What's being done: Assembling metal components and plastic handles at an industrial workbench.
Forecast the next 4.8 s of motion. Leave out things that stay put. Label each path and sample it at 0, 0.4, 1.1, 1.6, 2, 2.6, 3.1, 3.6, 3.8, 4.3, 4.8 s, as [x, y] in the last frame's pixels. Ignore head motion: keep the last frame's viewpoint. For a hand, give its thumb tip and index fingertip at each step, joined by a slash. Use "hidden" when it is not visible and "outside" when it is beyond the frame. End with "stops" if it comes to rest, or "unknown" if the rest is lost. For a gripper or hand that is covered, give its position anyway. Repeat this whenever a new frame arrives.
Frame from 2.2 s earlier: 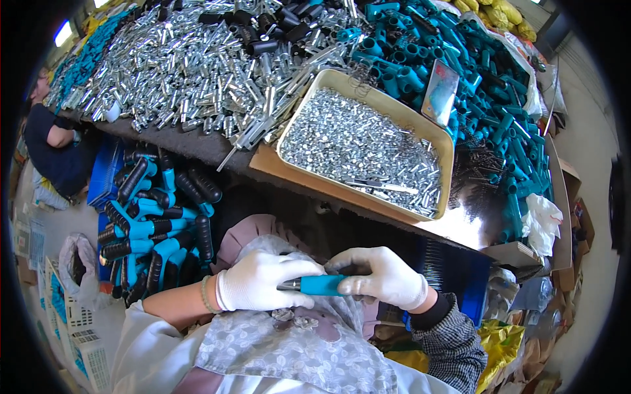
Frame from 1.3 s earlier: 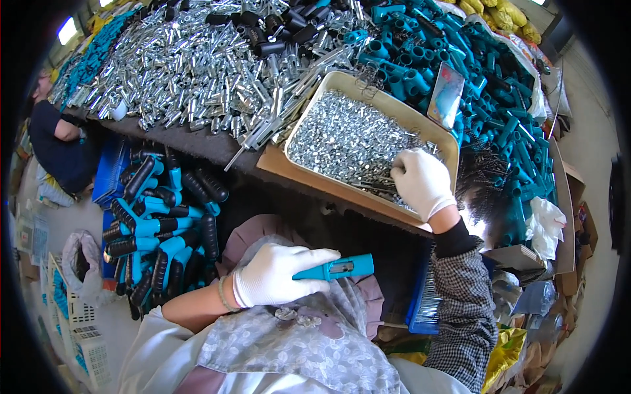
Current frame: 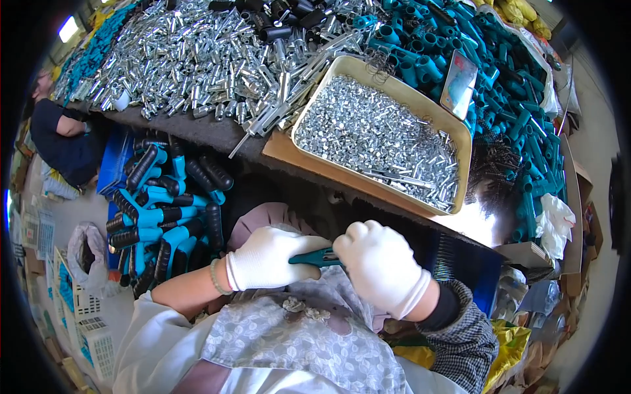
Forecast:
teal slotted plastic sleeve: [323, 258] [319, 254] [316, 261] [329, 261] [337, 269] [335, 271] [333, 265] [324, 263] [321, 265] [317, 265] [323, 254]
small steel pin: hidden [331, 251] hidden hidden hidden hidden hidden [348, 282] [345, 285] [338, 282] [340, 274]
left hand: [316, 273]/[325, 247] [313, 269]/[321, 245] [312, 272]/[314, 253] [317, 278]/[326, 251] [320, 290]/[334, 257] [321, 291]/[339, 257] [318, 286]/[333, 254] [311, 281]/[324, 252] [307, 281]/[321, 254] [307, 277]/[316, 260] [315, 265]/[321, 250]
right hand: [348, 259]/[347, 251] [342, 251]/[341, 247] [334, 262]/[335, 255] [372, 251]/[370, 244] [346, 271]/[346, 262] [351, 272]/[342, 260] [342, 277]/[333, 261] [354, 293]/[349, 262] [355, 292]/[344, 263] [345, 288]/[334, 269] [344, 279]/[338, 263]

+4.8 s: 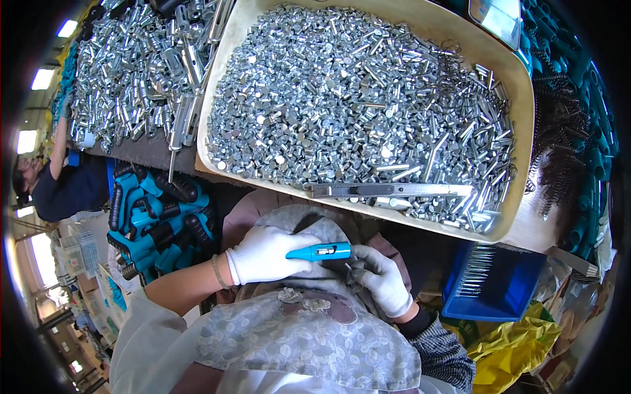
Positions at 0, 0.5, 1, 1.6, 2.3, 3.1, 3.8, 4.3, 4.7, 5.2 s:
teal slotted plastic sleeve: [321, 252] [327, 262] [328, 261] [328, 262] [319, 274] [307, 285] [311, 289] [291, 274] [291, 286] [296, 281]
small steel pin: [349, 267] [371, 255] hidden hidden hidden hidden hidden hidden hidden hidden
left hand: [311, 268]/[320, 246] [313, 282]/[323, 250] [317, 279]/[327, 252] [315, 278]/[323, 252] [307, 289]/[315, 264] [301, 296]/[308, 272] [300, 305]/[311, 283] [282, 289]/[274, 257] [273, 282]/[268, 252] [288, 286]/[285, 251]
right hand: [354, 274]/[347, 252] [376, 262]/[363, 253] [366, 262]/[365, 254] [363, 255]/[360, 255] [376, 276]/[366, 263] [328, 296]/[323, 293] [312, 302]/[327, 275] [351, 124]/[362, 111] [309, 248]/[311, 234] [314, 292]/[302, 254]

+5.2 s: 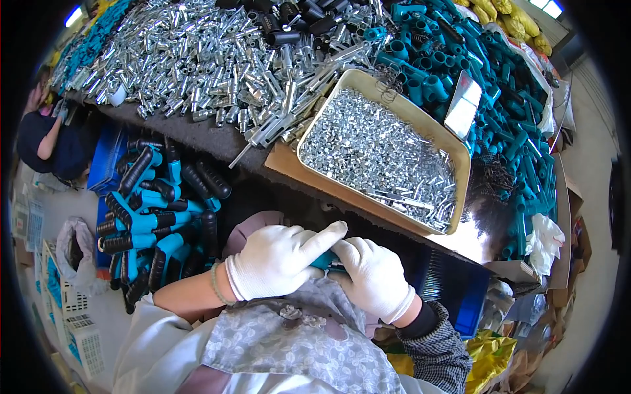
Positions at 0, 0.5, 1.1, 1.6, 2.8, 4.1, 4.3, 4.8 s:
teal slotted plastic sleeve: [328, 260] [340, 249] [337, 221] [339, 224] [255, 202] [357, 278] [348, 267] [351, 263]
slotted steel barrel tube: hidden hidden [292, 269] [296, 271] [232, 258] hidden hidden hidden
black grip sleeve: hidden hidden hidden hidden [316, 18] [362, 277] [352, 265] [354, 263]
left hand: [318, 267]/[344, 223] [317, 267]/[327, 237] [320, 248]/[326, 220] [319, 255]/[326, 225] [232, 218]/[267, 204] [357, 301]/[368, 258] [350, 291]/[352, 248] [351, 287]/[356, 245]
right hand: [333, 277]/[332, 243] [385, 170]/[390, 169] [360, 231]/[366, 230] [322, 235]/[338, 214] [334, 32]/[332, 29] [446, 160]/[445, 152] [457, 165]/[454, 157] [413, 247]/[403, 242]

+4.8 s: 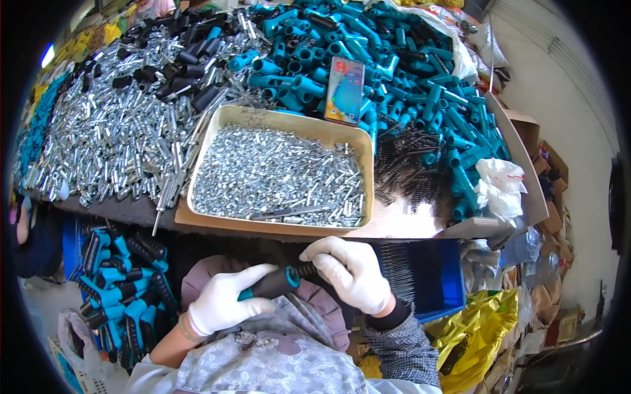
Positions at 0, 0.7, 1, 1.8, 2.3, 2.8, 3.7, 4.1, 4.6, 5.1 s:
teal slotted plastic sleeve: [270, 286] [277, 282] [255, 271] [214, 256] [217, 288] [230, 311] [244, 314] [235, 309] [218, 283] [211, 302]
black grip sleeve: [273, 285] [278, 281] [251, 272] [211, 256] [211, 290] [235, 309] [248, 314] [235, 309] [220, 283] [211, 302]
dark coil spring: [309, 269] [314, 267] [284, 261] [223, 257] [246, 277] [266, 297] hidden hidden hidden hidden
teal and black pistol-grip handle: hidden hidden hidden [445, 111] [421, 74] [308, 304] [300, 313] [285, 307] [256, 269] [259, 291]
left hand: [276, 307]/[271, 267] [286, 309]/[279, 262] [268, 297]/[254, 254] [224, 279]/[217, 243] [237, 321]/[216, 265] [235, 333]/[231, 291] [242, 336]/[251, 303] [223, 318]/[224, 298] [228, 304]/[219, 292] [224, 313]/[217, 301]
right hand: [316, 254]/[305, 252] [392, 153]/[391, 140] [461, 116]/[463, 114] [449, 119]/[446, 108] [421, 90]/[425, 68] [297, 313]/[294, 285] [281, 325]/[270, 300] [271, 311]/[254, 297] [280, 297]/[268, 285] [273, 286]/[251, 264]

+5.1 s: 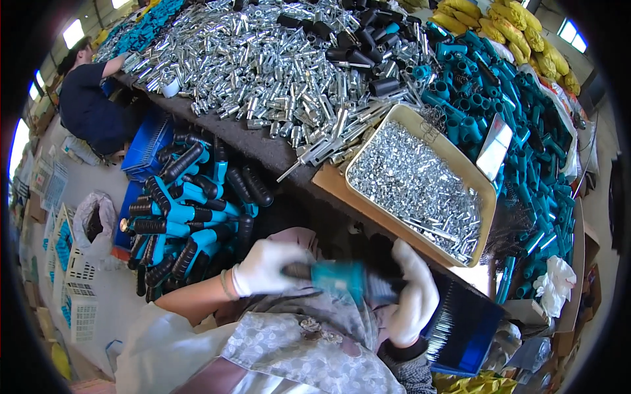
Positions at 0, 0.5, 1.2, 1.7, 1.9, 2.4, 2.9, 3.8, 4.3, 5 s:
teal slotted plastic sleeve: [298, 270] [308, 295] [342, 263] [342, 293] [343, 288] [347, 285] [359, 293] [362, 297] [358, 297] [349, 265]
slotted steel barrel tube: hidden hidden [328, 226] [334, 268] [337, 268] [335, 260] [348, 274] [346, 279] [341, 280] hidden
black grip sleeve: [298, 270] [309, 295] [350, 293] [349, 314] hidden hidden hidden hidden hidden [340, 270]
teal and black pistol-grip handle: [353, 281] [367, 314] [360, 322] [360, 329] [384, 313] [392, 321] [379, 332] [403, 320] [406, 320] [321, 284]
steel nozzle fitting: hidden hidden hidden [254, 124] [274, 150] [317, 232] [338, 247] [324, 261] [316, 261] hidden
left hand: [304, 285]/[306, 272] [303, 296]/[307, 281] [296, 168]/[307, 155] [256, 130]/[252, 122] [279, 162]/[279, 155] [328, 245]/[324, 231] [336, 272]/[362, 235] [321, 277]/[334, 277] [326, 273]/[330, 262] [318, 292]/[336, 267]
right hand: [398, 284]/[390, 257] [402, 290]/[389, 272] [344, 278]/[326, 268] [333, 297]/[327, 272] [331, 294]/[337, 262] [332, 282]/[346, 255] [345, 299]/[336, 286] [344, 298]/[346, 277] [342, 297]/[347, 274] [361, 252]/[357, 249]

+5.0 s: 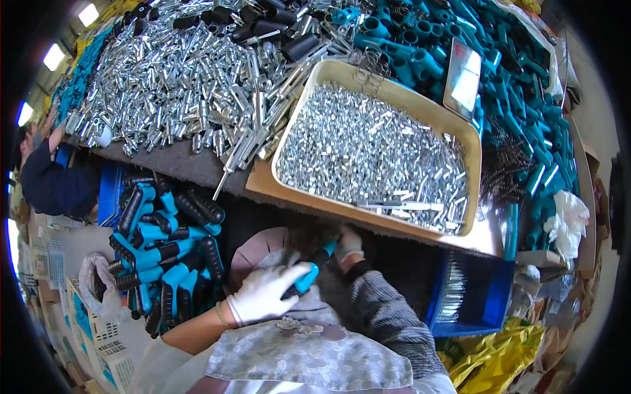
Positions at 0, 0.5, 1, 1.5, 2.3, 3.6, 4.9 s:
teal slotted plastic sleeve: [328, 248] hidden hidden hidden [139, 268] [164, 256] [164, 256]
black grip sleeve: [320, 257] hidden hidden hidden [129, 273] [162, 255] [162, 255]
teal and black pistol-grip handle: [305, 278] [304, 268] [315, 250] [261, 266] [87, 298] [132, 263] [128, 276]
steel plunger rod with thin tip: [233, 163] [233, 163] [233, 163] [233, 163] [233, 163] [233, 163] [193, 163]
left hand: [296, 295]/[304, 265] [304, 279]/[303, 257] [318, 260]/[311, 244] [317, 256]/[312, 250] [99, 340]/[67, 287] [173, 295]/[149, 267] [160, 182]/[174, 172]
right hand: [341, 228]/[336, 226] [314, 215]/[311, 205] [319, 229]/[315, 216] [310, 234]/[314, 220] [353, 237]/[345, 236] [315, 251]/[309, 250] [268, 63]/[268, 65]

